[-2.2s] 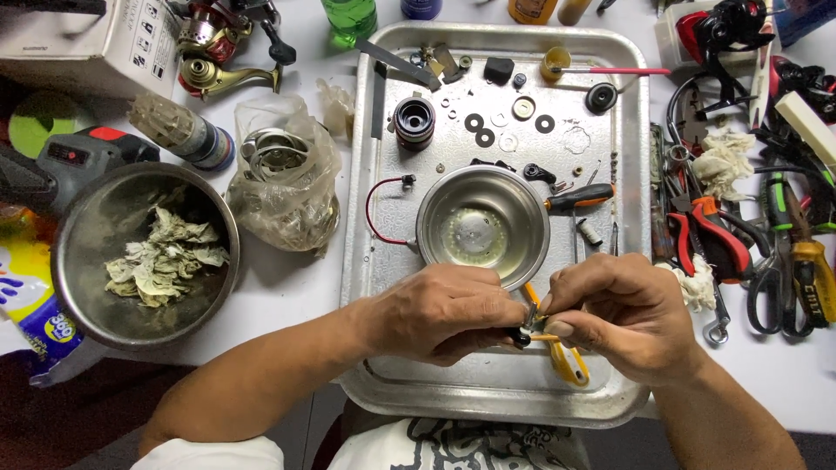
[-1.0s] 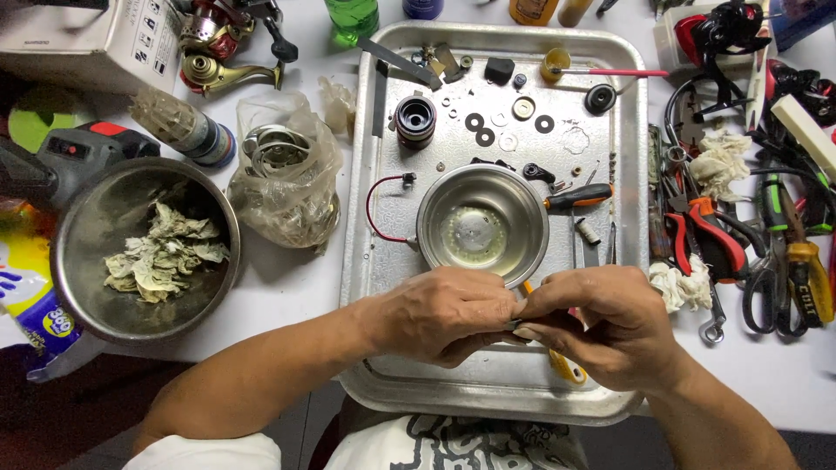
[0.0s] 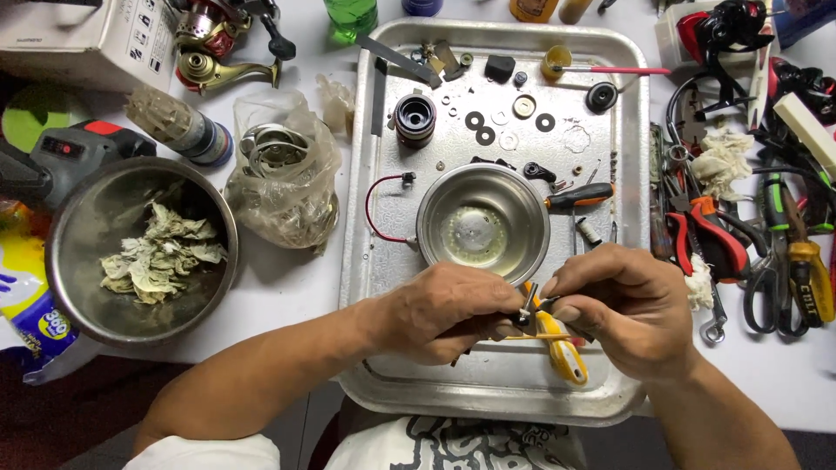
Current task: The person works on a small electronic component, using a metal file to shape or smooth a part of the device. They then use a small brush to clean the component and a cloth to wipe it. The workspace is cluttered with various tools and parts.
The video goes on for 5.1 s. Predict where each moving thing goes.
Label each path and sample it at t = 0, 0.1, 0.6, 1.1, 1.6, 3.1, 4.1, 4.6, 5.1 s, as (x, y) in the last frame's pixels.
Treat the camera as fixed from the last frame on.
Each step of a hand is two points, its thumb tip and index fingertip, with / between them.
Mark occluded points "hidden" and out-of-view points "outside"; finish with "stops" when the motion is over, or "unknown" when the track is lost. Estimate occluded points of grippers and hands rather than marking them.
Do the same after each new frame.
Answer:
small dark piece of sandpaper: (559, 313) (556, 311) (551, 304) (527, 311) stops
left hand: (509, 327)/(520, 320) (510, 327)/(525, 318) (512, 321)/(516, 325) (515, 330)/(513, 333) (508, 324)/(507, 332) (513, 329)/(517, 332) (509, 323)/(525, 322) (514, 328)/(524, 328) (513, 330)/(515, 333)
right hand: (565, 309)/(557, 289) (561, 314)/(552, 290) (548, 287)/(550, 273) (535, 306)/(534, 286) (530, 315)/(530, 297) (529, 328)/(525, 297) (527, 329)/(529, 291) stops

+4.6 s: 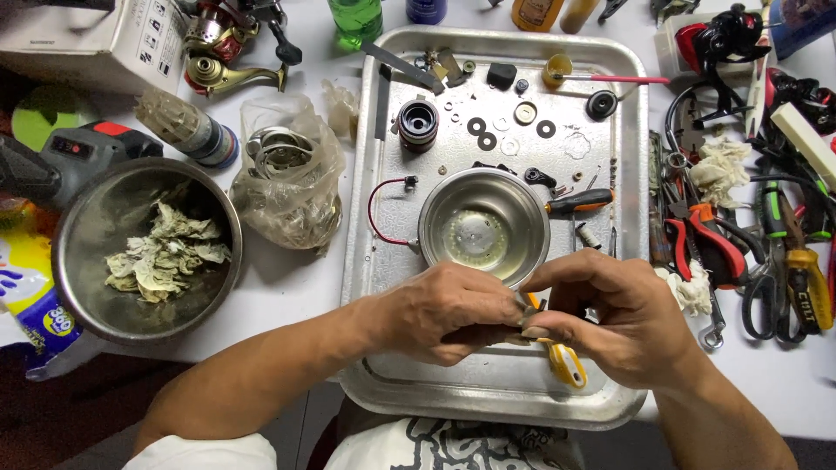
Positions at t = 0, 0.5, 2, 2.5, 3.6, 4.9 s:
small dark piece of sandpaper: (528, 317) (526, 317) (576, 309) (564, 317) (528, 319) (533, 318)
left hand: (515, 329)/(524, 329) (514, 331)/(515, 334) (508, 322)/(524, 303) (511, 325)/(526, 310) (515, 329)/(518, 331) (509, 326)/(524, 327)
right hand: (530, 331)/(530, 291) (529, 333)/(529, 291) (572, 302)/(576, 277) (560, 308)/(562, 288) (519, 334)/(534, 312) (522, 331)/(538, 311)

